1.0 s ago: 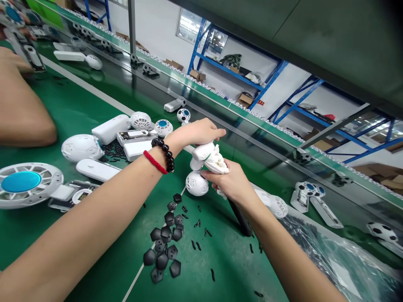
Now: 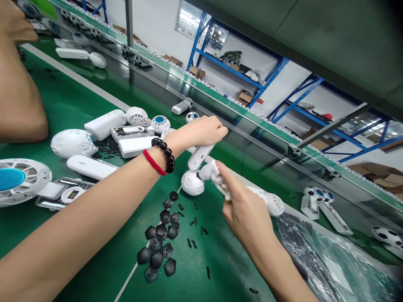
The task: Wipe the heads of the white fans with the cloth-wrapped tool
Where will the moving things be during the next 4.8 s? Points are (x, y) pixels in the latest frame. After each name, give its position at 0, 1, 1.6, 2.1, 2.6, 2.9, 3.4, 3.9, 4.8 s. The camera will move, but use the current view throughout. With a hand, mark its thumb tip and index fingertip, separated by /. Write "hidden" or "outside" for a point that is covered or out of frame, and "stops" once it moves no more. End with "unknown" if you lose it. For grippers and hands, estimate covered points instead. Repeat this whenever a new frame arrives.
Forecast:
cloth-wrapped mallet with black handle: (219, 180) (370, 149) outside (201, 209) (230, 201) (248, 196) (229, 176) (210, 206) (212, 217)
white handheld fan with ball head: (196, 164) (208, 153) (215, 145) (221, 138) (220, 153) (212, 165) (204, 177) (207, 174) (197, 170)
left hand: (222, 132)/(217, 143) (227, 113)/(218, 128) unknown
right hand: (236, 192)/(225, 159) (342, 167)/(379, 116) outside (195, 219)/(189, 204) unknown

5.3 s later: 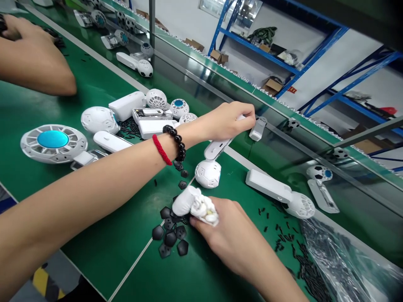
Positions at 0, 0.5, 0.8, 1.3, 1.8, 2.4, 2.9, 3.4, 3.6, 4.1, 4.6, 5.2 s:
cloth-wrapped mallet with black handle: (237, 206) (244, 204) (257, 195) (272, 183) (283, 205) (256, 194) (259, 188) (255, 192) (253, 193) (257, 187) (256, 186) (271, 175)
white handheld fan with ball head: (214, 154) (213, 154) (215, 154) (224, 147) (247, 156) (225, 151) (227, 151) (228, 151) (228, 152) (227, 151) stops
left hand: (251, 121)/(246, 130) (252, 123)/(248, 131) (249, 121)/(248, 129) (274, 124)/(270, 129) (270, 116)/(275, 112) (233, 113)/(230, 109) (237, 113)/(236, 109) (239, 113)/(237, 110) (239, 113)/(238, 110) (239, 113)/(238, 110) (239, 112)/(238, 110) (234, 112)/(231, 112)

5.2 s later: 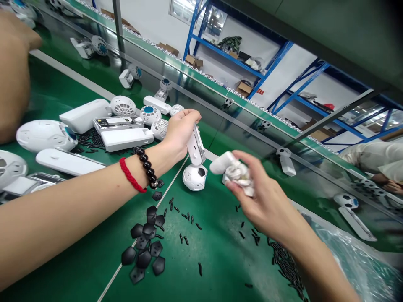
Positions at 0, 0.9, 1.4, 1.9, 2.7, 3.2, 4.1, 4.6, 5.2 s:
cloth-wrapped mallet with black handle: (236, 174) (332, 152) outside (395, 142) (183, 214) (220, 176) (239, 180) (236, 179) (242, 160)
white handheld fan with ball head: (195, 156) (208, 145) (218, 139) (232, 131) stops
white handheld fan with ball head: (270, 191) (270, 191) (270, 191) (230, 165) (280, 173) stops
white handheld fan with ball head: hidden hidden hidden (293, 143) (236, 154) (235, 146) (226, 159) stops
left hand: (200, 118)/(196, 118) (215, 106)/(209, 104) unknown

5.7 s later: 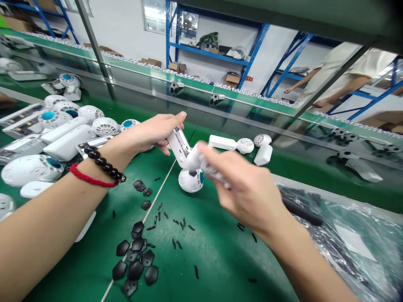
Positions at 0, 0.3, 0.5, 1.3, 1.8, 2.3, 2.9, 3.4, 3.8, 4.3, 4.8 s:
cloth-wrapped mallet with black handle: (230, 178) (239, 151) (282, 130) outside hidden hidden outside (247, 163) (167, 239) (162, 227) (173, 231)
white handheld fan with ball head: (231, 144) (231, 144) (231, 144) (231, 144) (231, 144) (331, 153) (304, 177) (268, 176) (216, 174) (260, 164) (218, 164)
white handheld fan with ball head: (183, 156) (184, 156) (189, 156) (208, 148) (244, 133) (262, 142) stops
left hand: (187, 115)/(182, 129) (187, 116)/(182, 129) (189, 117)/(184, 128) (190, 120)/(186, 125) (235, 150)/(233, 132) (269, 142)/(266, 139) (246, 169)/(245, 147) unknown
right hand: (222, 175)/(197, 148) (238, 159)/(227, 121) (261, 148)/(264, 100) (370, 104)/outside unknown

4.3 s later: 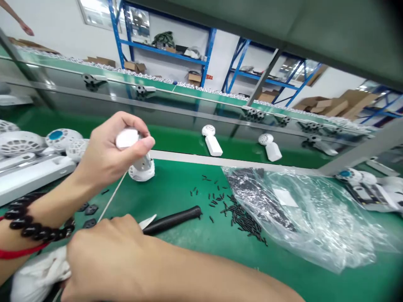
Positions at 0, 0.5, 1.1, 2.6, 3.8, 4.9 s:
cloth-wrapped mallet with black handle: (107, 245) (119, 245) (168, 170) (175, 193) (152, 212) (171, 172)
white handheld fan with ball head: (137, 156) (117, 165) (126, 168) (121, 168) (156, 135) (156, 135)
white handheld fan with ball head: (41, 172) (41, 172) (41, 172) (41, 172) (46, 171) (77, 184)
left hand: (148, 141)/(142, 134) (107, 134)/(108, 129) (108, 117)/(111, 132) (103, 121)/(110, 136) (32, 190)/(43, 163) (64, 167)/(67, 169)
right hand: outside/(73, 280) (97, 276)/(107, 259) (144, 174)/(147, 170) (165, 184)/(138, 159) (127, 221)/(132, 219) (143, 165)/(152, 166)

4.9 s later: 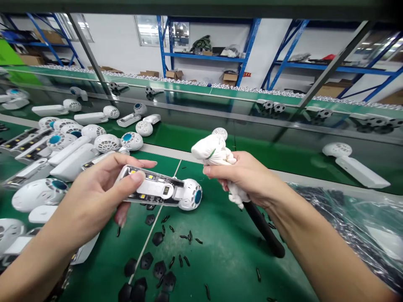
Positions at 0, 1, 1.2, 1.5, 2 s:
cloth-wrapped mallet with black handle: (233, 185) (231, 203) (230, 201) (228, 198) (240, 182)
white handheld fan with ball head: (161, 189) (166, 225) (163, 223) (162, 222) (163, 216)
left hand: (148, 170)/(146, 170) (171, 246)/(180, 231) (171, 242)/(179, 226) (169, 236)/(178, 225) (170, 234)/(173, 216)
right hand: (203, 172)/(211, 174) (199, 191)/(205, 184) (199, 192)/(205, 184) (195, 189)/(207, 183) (212, 171)/(218, 165)

